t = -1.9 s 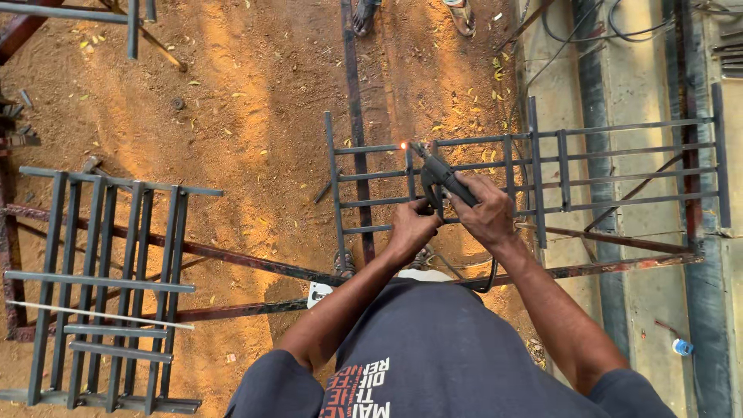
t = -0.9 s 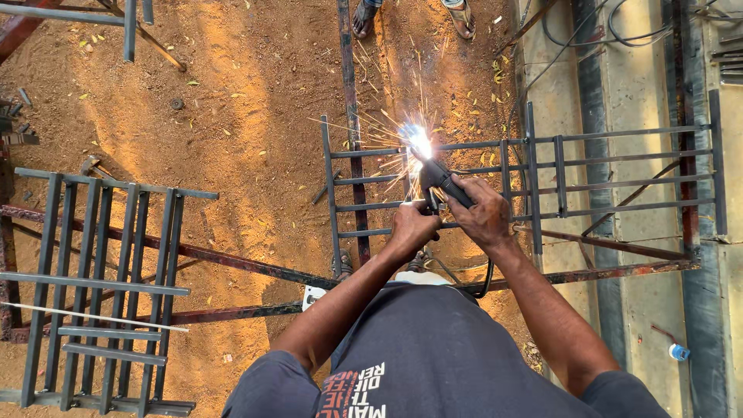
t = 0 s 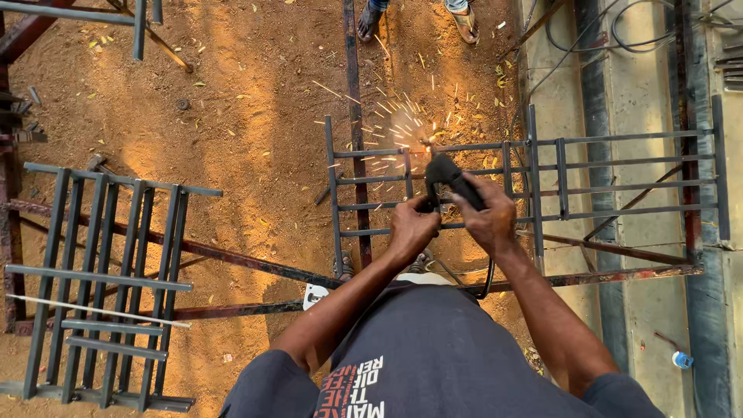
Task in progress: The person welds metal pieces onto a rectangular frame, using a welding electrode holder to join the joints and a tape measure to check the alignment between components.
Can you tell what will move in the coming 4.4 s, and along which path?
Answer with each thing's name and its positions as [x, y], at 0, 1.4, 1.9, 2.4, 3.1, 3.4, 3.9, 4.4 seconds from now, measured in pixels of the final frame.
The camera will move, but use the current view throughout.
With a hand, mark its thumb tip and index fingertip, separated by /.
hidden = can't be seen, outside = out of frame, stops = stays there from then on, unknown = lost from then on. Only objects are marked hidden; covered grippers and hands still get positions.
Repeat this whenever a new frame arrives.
black welding electrode holder: [448, 176] [413, 305] [457, 305] [461, 298] [459, 308] [463, 316] [532, 373] outside
white and green tape measure: [315, 296] [315, 296] [315, 296] [315, 296] [315, 296] [315, 296] [291, 305] [323, 313]
short square steel bar: [116, 348] [116, 348] [116, 348] [124, 344] [108, 344] [182, 336] [281, 306] [311, 314]
short square steel bar: [111, 327] [111, 327] [111, 327] [111, 327] [108, 329] [188, 334] [286, 307] [316, 317]
left hand: [439, 212]/[436, 199] [324, 314]/[300, 288] [299, 309]/[279, 292] [118, 327]/[92, 345] [98, 333]/[68, 343] [212, 327]/[201, 319] [304, 312]/[278, 310] [333, 318]/[311, 311]
right hand: [458, 195]/[466, 173] [409, 330]/[427, 300] [450, 322]/[456, 314] [454, 308]/[462, 300] [449, 315]/[460, 301] [451, 324]/[465, 304] [541, 417]/[532, 367] outside

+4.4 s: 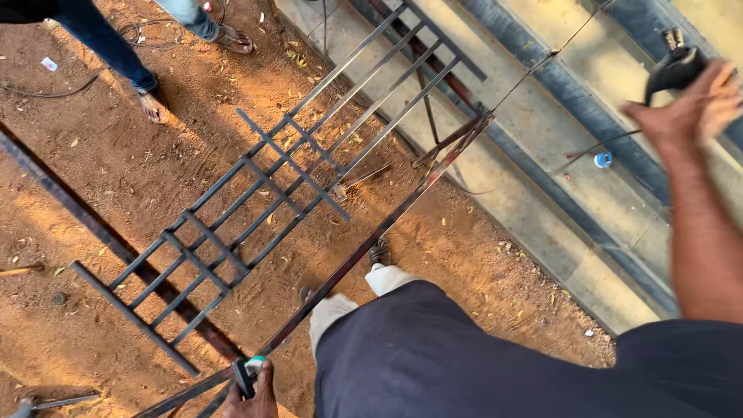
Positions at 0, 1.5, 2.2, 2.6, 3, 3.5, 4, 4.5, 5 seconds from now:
black welding electrode holder: [677, 72] hidden [483, 81] stops
white and green tape measure: [255, 367] [424, 93] [449, 96] [431, 64] hidden hidden hidden hidden hidden
short square steel bar: [240, 379] [398, 91] [364, 95] [363, 95] [369, 90] stops
short square steel bar: [246, 377] [402, 103] [367, 105] [372, 102] [373, 104] [394, 79] [389, 85] stops
left hand: [268, 363]/[251, 372] [430, 105]/[399, 113] [368, 98]/[356, 102] [368, 103]/[348, 106] [368, 107]/[347, 96] stops
right hand: [619, 108]/[710, 53] [410, 80]/[398, 95] [431, 100]/[428, 103] [412, 83]/[414, 87] [376, 109]/[381, 110] [399, 88]/[403, 89] [394, 96]/[400, 95] [394, 98]/[398, 96] [396, 91]/[398, 88]

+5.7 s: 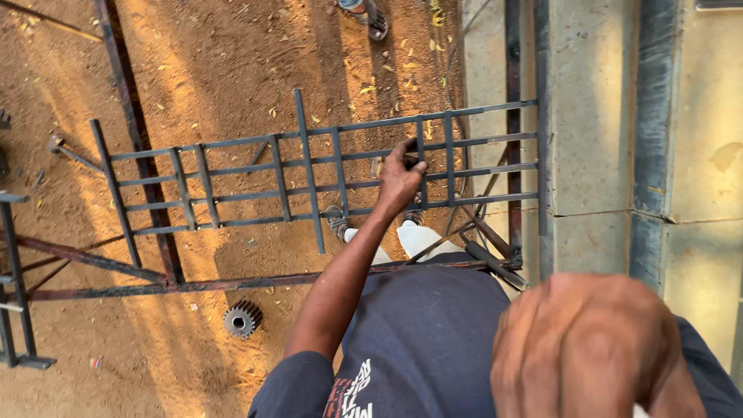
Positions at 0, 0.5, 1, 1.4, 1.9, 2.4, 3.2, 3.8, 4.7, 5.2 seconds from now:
white and green tape measure: hidden [491, 205] [547, 115] [538, 110] [537, 112] [537, 112] [634, 149] [547, 187] [528, 189] [528, 189]
short square steel bar: [421, 161] [427, 162] [429, 164] [432, 164] [436, 161] [438, 161] [434, 157] stops
left hand: [424, 164]/[414, 139] [430, 161]/[422, 136] [431, 164]/[426, 145] [433, 167]/[425, 143] [438, 166]/[427, 143] [439, 165]/[431, 143] [439, 162]/[431, 135] [434, 159]/[427, 134] stops
right hand: outside/[599, 412] [520, 231]/[489, 220] [530, 135]/[529, 127] [526, 130]/[521, 120] [520, 127]/[520, 120] [524, 125]/[522, 117] [613, 168]/[611, 157] [529, 197]/[532, 193] [513, 199]/[512, 195] [512, 202]/[511, 193]

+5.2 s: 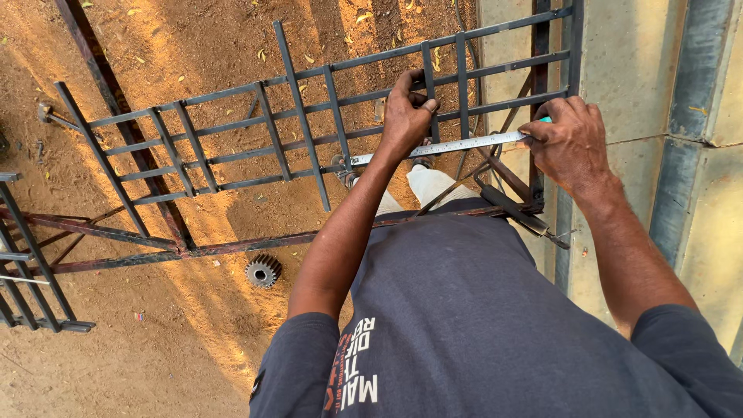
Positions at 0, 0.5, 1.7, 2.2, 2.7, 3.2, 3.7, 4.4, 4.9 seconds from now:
white and green tape measure: [542, 125] [543, 126] [567, 26] [565, 26] [559, 25] [553, 75] [338, 210] [194, 236] [155, 268]
short square steel bar: [431, 93] [431, 93] [442, 100] [442, 101] [441, 101] [423, 108] stops
left hand: [434, 102]/[423, 72] [433, 104]/[422, 74] [442, 109]/[432, 81] [445, 108]/[435, 79] [441, 108]/[429, 83] [433, 104]/[411, 71] [353, 218]/[342, 200] [196, 242]/[166, 236] [180, 227]/[146, 226]
right hand: [523, 141]/[522, 131] [525, 141]/[523, 132] [548, 40]/[547, 36] [546, 42]/[546, 36] [540, 46]/[538, 36] [537, 73]/[546, 38] [385, 230]/[388, 207] [402, 229]/[413, 201] [480, 225]/[494, 224]

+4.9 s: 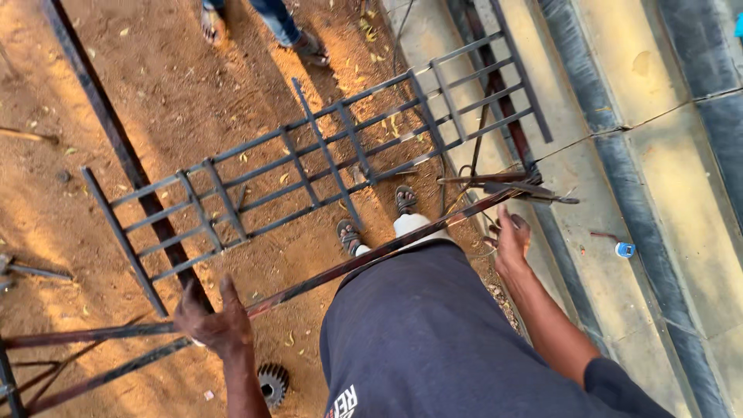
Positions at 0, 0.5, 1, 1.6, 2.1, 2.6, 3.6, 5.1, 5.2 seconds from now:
black welding electrode holder: [522, 190] [516, 197] [548, 138] [448, 87] [434, 91] [431, 93] [416, 104] [504, 192] [495, 208]
white and green tape measure: [197, 339] [168, 360] stops
short square steel bar: [426, 113] [426, 113] [416, 116] [411, 100] [409, 94] [407, 93] hidden [398, 152] [395, 148]
left hand: [228, 276]/[192, 282] [389, 149]/[377, 139] [416, 126]/[403, 108] [420, 120]/[400, 102] [422, 119]/[404, 101] [409, 112]/[407, 97] [401, 101]/[406, 96] [394, 150]/[381, 135] [391, 150]/[376, 132]
right hand: [500, 205]/[507, 209] [511, 172]/[503, 165] [589, 126]/[532, 133] [429, 103]/[449, 74] [418, 107]/[438, 84] [412, 114]/[434, 84] [397, 128]/[430, 88] [490, 191]/[497, 165] [486, 216]/[486, 199]

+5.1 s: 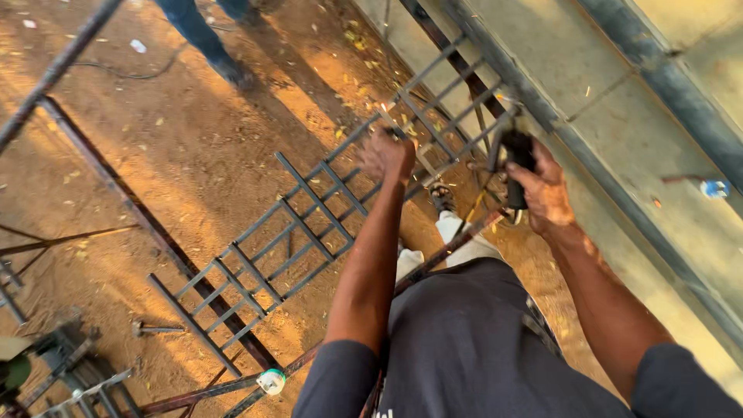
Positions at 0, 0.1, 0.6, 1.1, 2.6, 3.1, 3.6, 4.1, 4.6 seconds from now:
black welding electrode holder: [517, 160] [514, 176] [454, 215] [457, 194] [458, 193] [464, 195] [466, 193] [496, 201] [528, 178]
short square steel bar: [411, 145] [407, 142] [404, 138] [405, 134] [403, 134] [403, 133] [401, 131] [399, 137] [399, 137]
left hand: [406, 145]/[391, 134] [405, 145]/[386, 133] [397, 138]/[383, 131] [408, 137]/[383, 128] [392, 128]/[381, 127] [391, 120]/[380, 128] [383, 127]/[378, 126] [386, 138]/[379, 132] [410, 134]/[386, 128]
right hand: [501, 163]/[505, 134] [506, 187]/[505, 168] [469, 230]/[463, 199] [471, 206]/[465, 179] [467, 204]/[465, 178] [468, 203]/[467, 178] [465, 202]/[464, 176] [503, 212]/[503, 191] [526, 215]/[540, 164]

